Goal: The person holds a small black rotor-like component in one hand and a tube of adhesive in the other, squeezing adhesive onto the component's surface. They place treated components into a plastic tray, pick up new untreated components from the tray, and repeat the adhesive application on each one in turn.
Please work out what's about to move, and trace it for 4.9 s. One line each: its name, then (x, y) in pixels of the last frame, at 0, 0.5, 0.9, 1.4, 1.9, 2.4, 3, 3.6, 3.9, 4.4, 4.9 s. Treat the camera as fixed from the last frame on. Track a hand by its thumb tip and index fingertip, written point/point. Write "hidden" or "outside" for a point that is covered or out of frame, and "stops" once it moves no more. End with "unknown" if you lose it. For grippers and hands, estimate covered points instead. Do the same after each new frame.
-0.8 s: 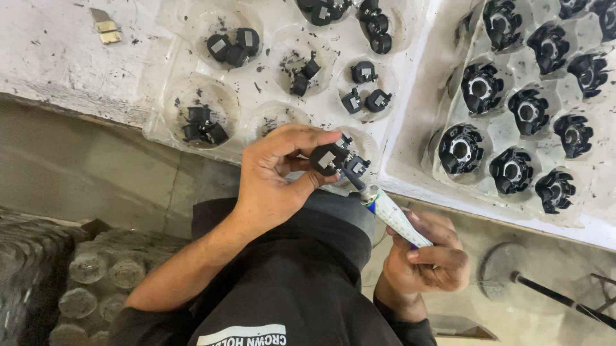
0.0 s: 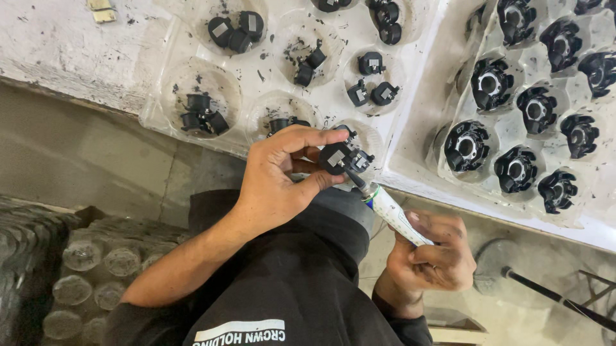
white and blue adhesive tube: (390, 211) (389, 212) (393, 206) (398, 213) (397, 213) (409, 207) (405, 209) (408, 206) (417, 196) (387, 161) (387, 172)
small black round component: (335, 158) (333, 157) (336, 160) (346, 177) (344, 175) (333, 136) (290, 39) (291, 31) stops
small black round component: (304, 75) (304, 75) (304, 75) (304, 75) (304, 75) (304, 75) (304, 75) (302, 65) (320, 74) (345, 109) (344, 123)
left hand: (335, 174)/(345, 134) (336, 174)/(343, 134) (342, 178)/(344, 138) (343, 197)/(349, 159) (334, 189)/(345, 159) (326, 149)/(326, 113) (269, 41)/(273, 27) (302, 72)/(273, 60) (303, 89)/(281, 65) (337, 119)/(338, 78) (334, 136)/(345, 93)
right hand: (400, 211)/(416, 247) (405, 216)/(416, 250) (397, 211)/(421, 245) (406, 214)/(426, 252) (399, 213)/(422, 251) (405, 213)/(437, 247) (405, 219)/(432, 249) (409, 219)/(433, 246) (419, 211)/(441, 228) (391, 171)/(417, 196) (400, 176)/(415, 211)

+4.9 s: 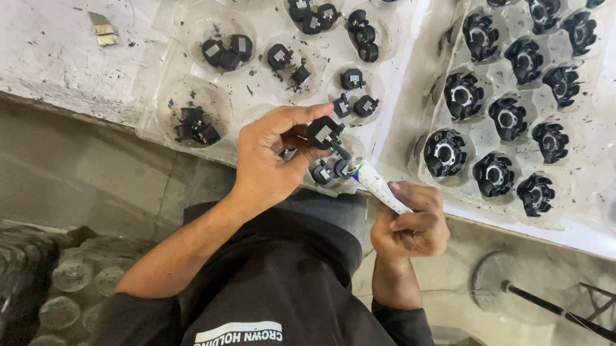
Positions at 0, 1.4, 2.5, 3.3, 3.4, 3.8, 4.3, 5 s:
white and blue adhesive tube: (372, 183) (378, 191) (376, 199) (397, 189) (394, 189) (395, 187) (407, 182) (426, 191)
small black round component: (323, 133) (321, 141) (326, 168) (279, 71) (275, 76) (276, 80) hidden hidden
small black round component: (300, 74) (300, 74) (300, 74) (300, 74) (300, 74) (300, 74) (309, 57) (323, 32)
left hand: (322, 149)/(329, 109) (329, 162)/(331, 120) (315, 175)/(327, 156) (284, 86)/(264, 65) (286, 87)/(257, 73) (287, 96)/(253, 81) (304, 79)/(288, 63) (307, 39)/(302, 26)
right hand: (385, 186)/(400, 219) (389, 194)/(405, 229) (389, 201)/(405, 239) (396, 198)/(421, 232) (394, 197)/(419, 230) (395, 195)/(419, 229) (405, 191)/(426, 225) (423, 202)/(442, 231)

